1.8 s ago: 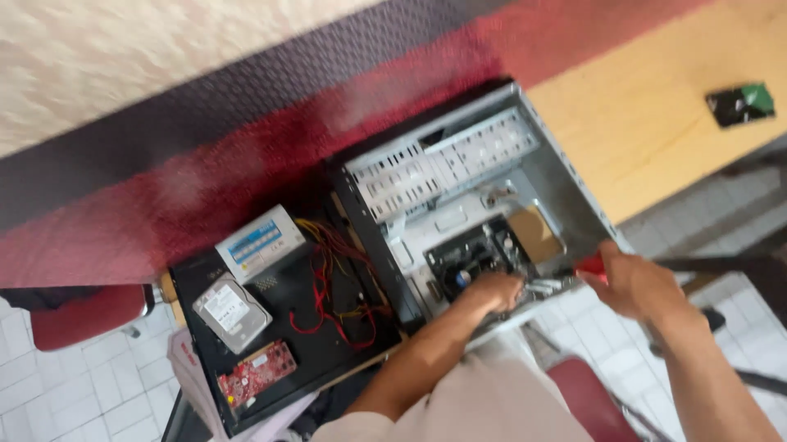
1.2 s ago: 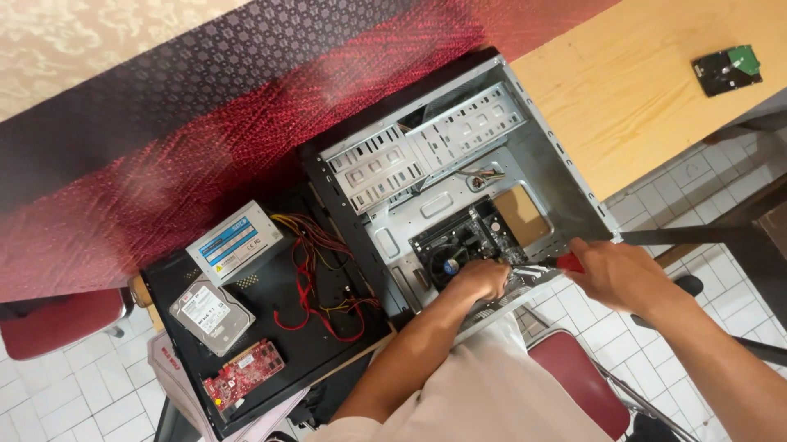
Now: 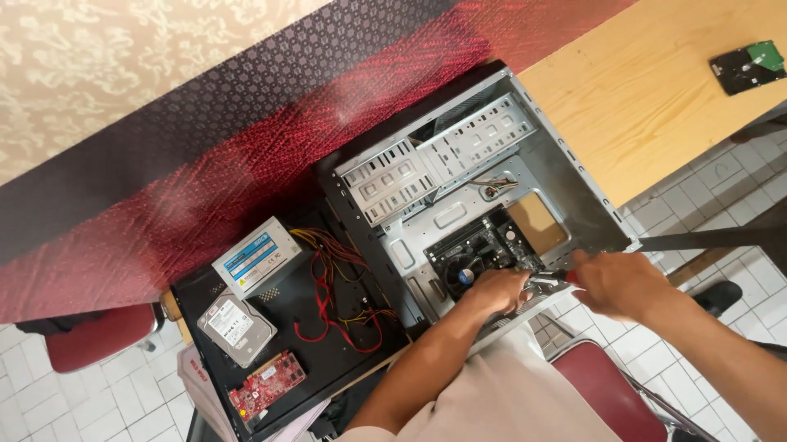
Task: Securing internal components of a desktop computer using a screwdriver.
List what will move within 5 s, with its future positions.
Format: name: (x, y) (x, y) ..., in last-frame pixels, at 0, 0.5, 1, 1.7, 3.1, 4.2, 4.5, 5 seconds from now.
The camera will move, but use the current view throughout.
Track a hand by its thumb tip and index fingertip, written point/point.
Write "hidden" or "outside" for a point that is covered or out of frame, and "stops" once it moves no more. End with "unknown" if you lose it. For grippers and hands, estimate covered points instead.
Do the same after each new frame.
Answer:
left hand: (518, 293)/(529, 273) (520, 301)/(532, 271) (534, 289)/(533, 268) (542, 290)/(533, 271) stops
right hand: (576, 295)/(585, 268) (574, 282)/(589, 288) (571, 283)/(596, 289) (567, 282)/(588, 284) (580, 285)/(590, 277) (577, 289)/(588, 277) (575, 284)/(592, 277) (569, 286)/(589, 278)

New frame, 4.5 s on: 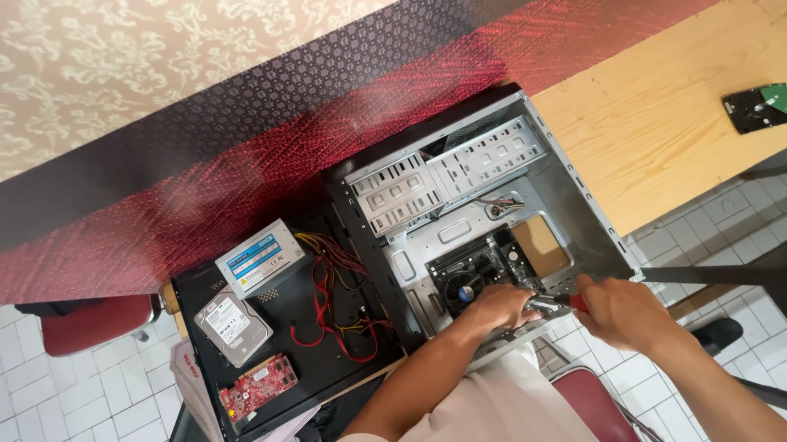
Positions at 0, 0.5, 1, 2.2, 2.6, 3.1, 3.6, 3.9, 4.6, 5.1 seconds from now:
red-handled screwdriver: (571, 301) (567, 303) (568, 300) (567, 301) (568, 300) (566, 301) (564, 301) (566, 301) (557, 291) (549, 281)
left hand: (540, 317)/(534, 294) (542, 315)/(534, 294) (543, 315)/(535, 293) (543, 315)/(535, 292) (544, 314)/(534, 290) (548, 312)/(565, 297) (550, 308)/(548, 298) (529, 313)/(533, 301) (533, 310)/(545, 300) (557, 324)/(554, 293)
right hand: (577, 313)/(595, 307) (571, 314)/(592, 307) (571, 313)/(597, 316) (607, 322)/(599, 322) (593, 308)/(600, 317) (587, 308)/(593, 319) (581, 313)/(593, 314) (584, 307)/(598, 313) (545, 288)/(573, 279) (533, 278)/(528, 281)

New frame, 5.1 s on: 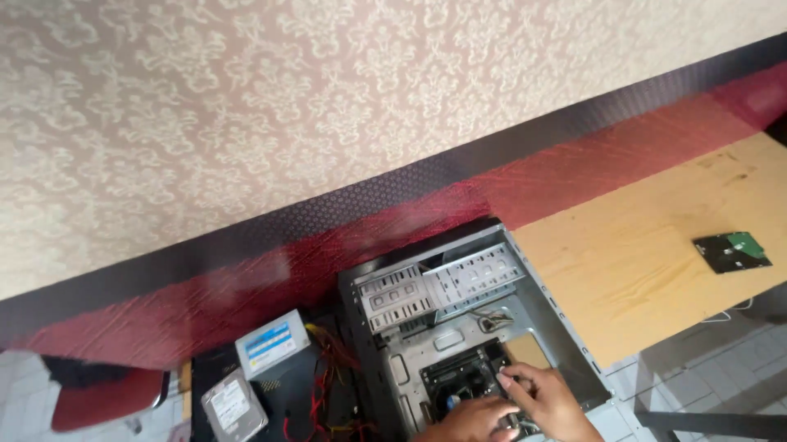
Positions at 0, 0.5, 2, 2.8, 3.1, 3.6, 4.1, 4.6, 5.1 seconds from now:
red-handled screwdriver: (519, 386) (508, 372) (549, 404) (550, 401) (547, 405) (552, 413) (559, 424) (523, 422) (532, 416)
left hand: (514, 422)/(526, 400) (468, 390)/(473, 384) (548, 423)/(542, 407) (506, 413)/(501, 392) (497, 417)/(495, 406) (509, 436)/(500, 423) stops
right hand: (503, 381)/(501, 384) (491, 372)/(486, 373) (529, 390)/(523, 398) (536, 394)/(537, 409) (539, 385)/(545, 413) (544, 388)/(549, 421) (555, 404)/(535, 410) (516, 417)/(517, 427) (523, 408)/(537, 429)

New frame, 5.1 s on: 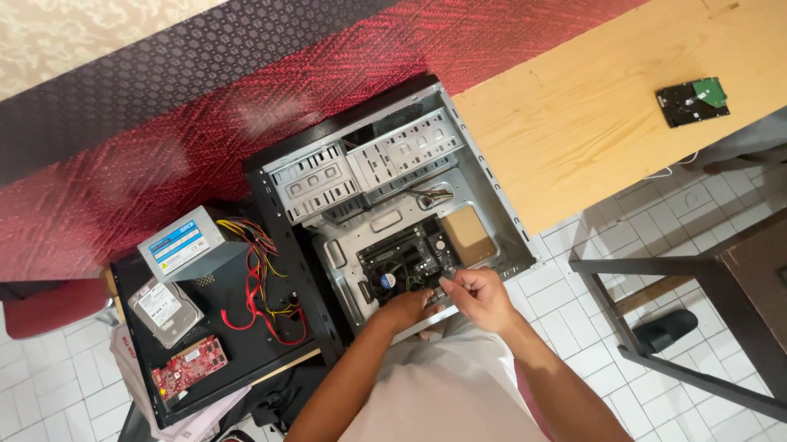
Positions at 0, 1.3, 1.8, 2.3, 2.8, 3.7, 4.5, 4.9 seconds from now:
red-handled screwdriver: (453, 291) (468, 301) (456, 298) (465, 298) (456, 295) (459, 293) (448, 293) (470, 281)
right hand: (444, 284)/(456, 301) (488, 263)/(443, 293) (443, 274)/(432, 294) (459, 270)/(453, 299) (450, 273)/(447, 304) (447, 284)/(438, 287) (438, 286)/(445, 302) (469, 264)/(460, 279)

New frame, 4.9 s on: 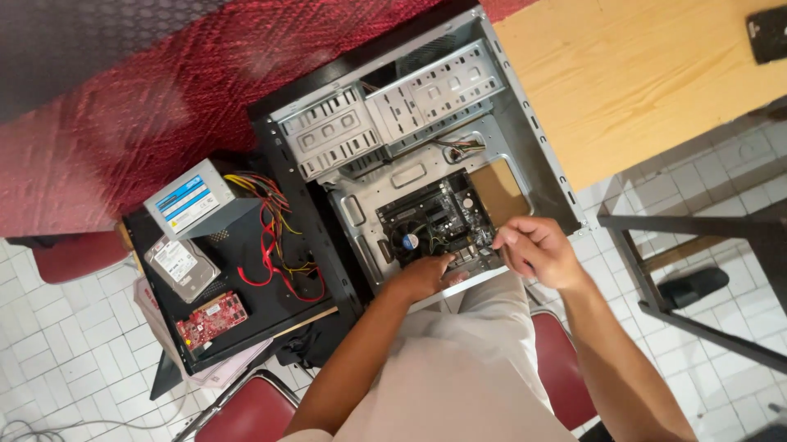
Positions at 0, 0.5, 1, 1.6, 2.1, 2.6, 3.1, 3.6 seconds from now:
red-handled screwdriver: (508, 252) (504, 255) (498, 256) (494, 250) (493, 252) (493, 253) (497, 255) (532, 243)
right hand: (508, 233)/(496, 249) (504, 257)/(491, 263) (494, 256)/(488, 269) (487, 251)/(491, 283) (486, 252)/(483, 280) (486, 247)/(486, 282) (488, 245)/(488, 272) (550, 214)/(537, 241)

